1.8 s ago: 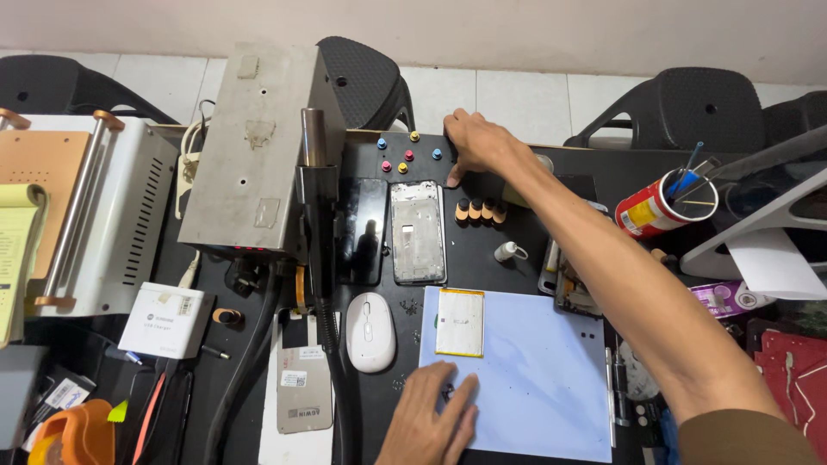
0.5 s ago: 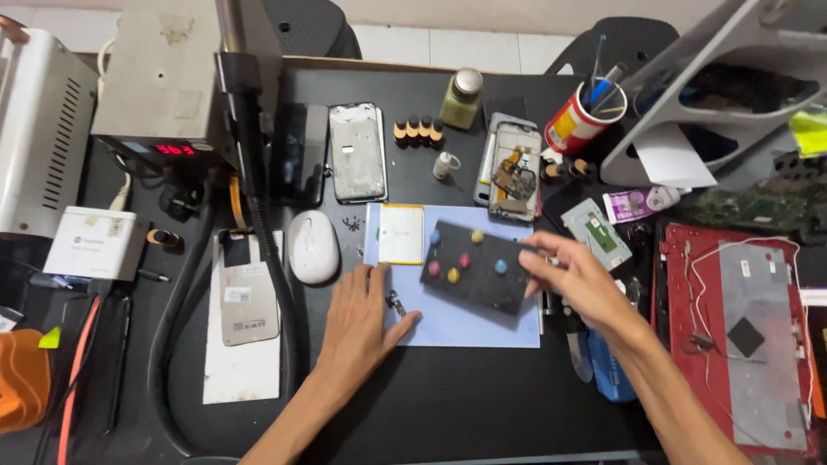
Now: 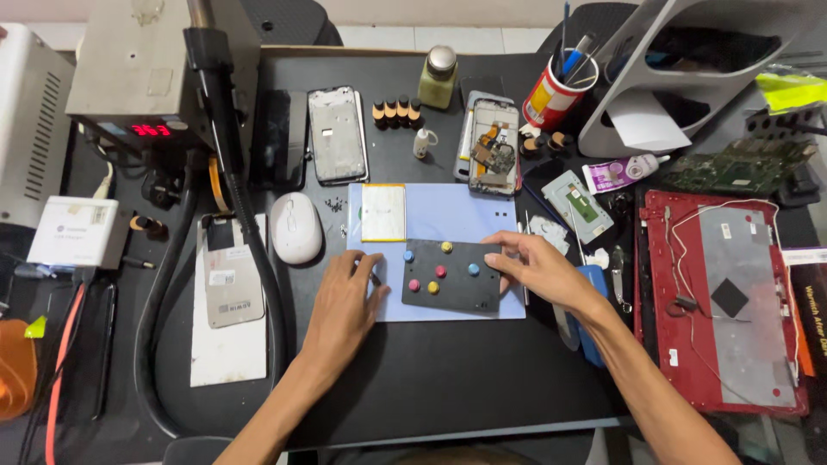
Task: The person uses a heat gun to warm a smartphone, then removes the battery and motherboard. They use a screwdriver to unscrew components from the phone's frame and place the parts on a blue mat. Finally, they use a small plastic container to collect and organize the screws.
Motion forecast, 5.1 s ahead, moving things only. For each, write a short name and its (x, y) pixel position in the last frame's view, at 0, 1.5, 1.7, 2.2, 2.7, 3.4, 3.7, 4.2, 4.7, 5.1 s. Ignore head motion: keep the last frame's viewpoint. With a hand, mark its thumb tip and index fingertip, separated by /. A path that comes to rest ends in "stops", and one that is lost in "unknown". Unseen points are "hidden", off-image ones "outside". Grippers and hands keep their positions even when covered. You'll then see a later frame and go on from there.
black magnetic board holder plate: (451, 276) (448, 287) (448, 288) (441, 289) stops
small phone circuit board: (376, 276) (433, 283) (432, 286) (433, 288) (429, 283) stops
yellow-topped magnetic pin: (433, 287) (416, 302) stops
blue-topped magnetic pin: (473, 269) (453, 278) stops
left hand: (384, 289)/(378, 256) (432, 302)/(444, 250) (433, 303)/(444, 251) (433, 304)/(449, 248) (420, 320)/(421, 251) (428, 315)/(421, 252) (430, 319)/(424, 255) (430, 317)/(422, 259) (429, 312)/(422, 260) (430, 301)/(421, 262)
right hand: (487, 262)/(478, 256) (451, 296)/(451, 274) (447, 290)/(447, 276) (437, 285)/(445, 282) (435, 288)/(442, 284) (432, 288)/(440, 286) (431, 288)/(439, 284) (431, 287)/(439, 283) (432, 286)/(438, 282) (459, 288)/(455, 268)

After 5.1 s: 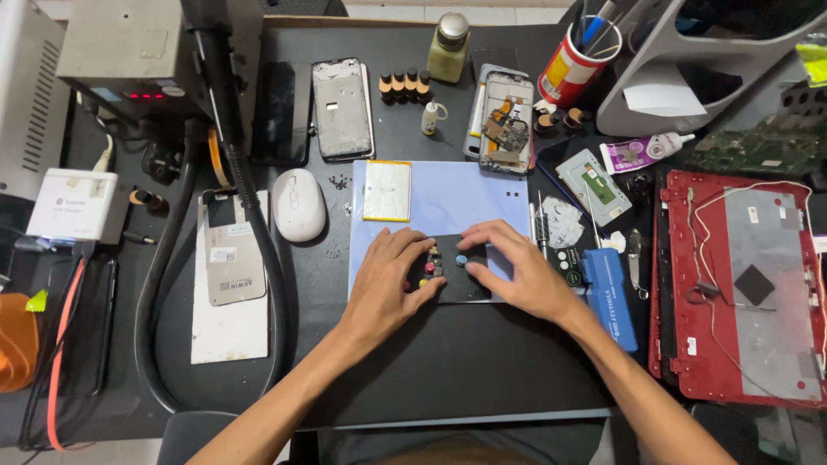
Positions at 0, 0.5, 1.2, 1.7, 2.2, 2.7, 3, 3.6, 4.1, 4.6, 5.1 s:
yellow-topped magnetic pin: (424, 282) (424, 282) (424, 282) (424, 282) (421, 285) (435, 264) (442, 252) (441, 250) (442, 252) stops
left hand: (439, 283)/(431, 243) (438, 279)/(428, 240) (437, 279)/(427, 238) (441, 293)/(427, 239) (414, 321)/(427, 237) (414, 323)/(427, 238) (414, 322)/(427, 238) (415, 321)/(429, 237) (433, 299)/(427, 240) (434, 285)/(430, 241) (433, 286)/(431, 246)
right hand: (470, 270)/(466, 250) (467, 262)/(465, 249) (463, 264)/(462, 253) (458, 265)/(459, 250) (425, 292)/(426, 275) (450, 273)/(449, 262) (446, 259)/(441, 242) (447, 261)/(445, 248) (448, 264)/(450, 255) (447, 268)/(451, 249) (447, 267)/(452, 259)

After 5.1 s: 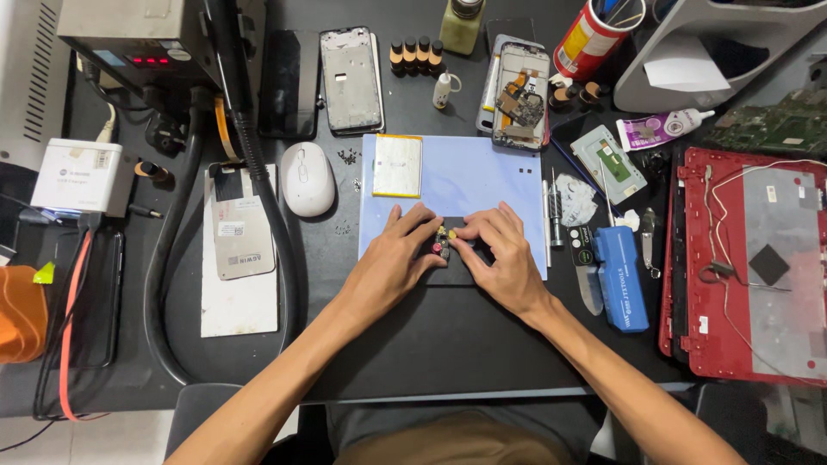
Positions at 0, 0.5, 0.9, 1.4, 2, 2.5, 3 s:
black heat gun handpiece: (226, 27) (226, 27) (226, 27) (226, 27) outside outside (657, 189)
left hand: (441, 263)/(440, 223) (445, 261)/(441, 218) (449, 257)/(439, 215) (405, 221)/(419, 191) (229, 107)/(231, 107) (286, 80)/(278, 50) (440, 271)/(453, 189)
right hand: (456, 245)/(461, 237) (459, 243)/(459, 235) (464, 242)/(459, 229) (458, 250)/(458, 234) (391, 231)/(401, 234) (336, 202)/(313, 186) (592, 205)/(584, 150)

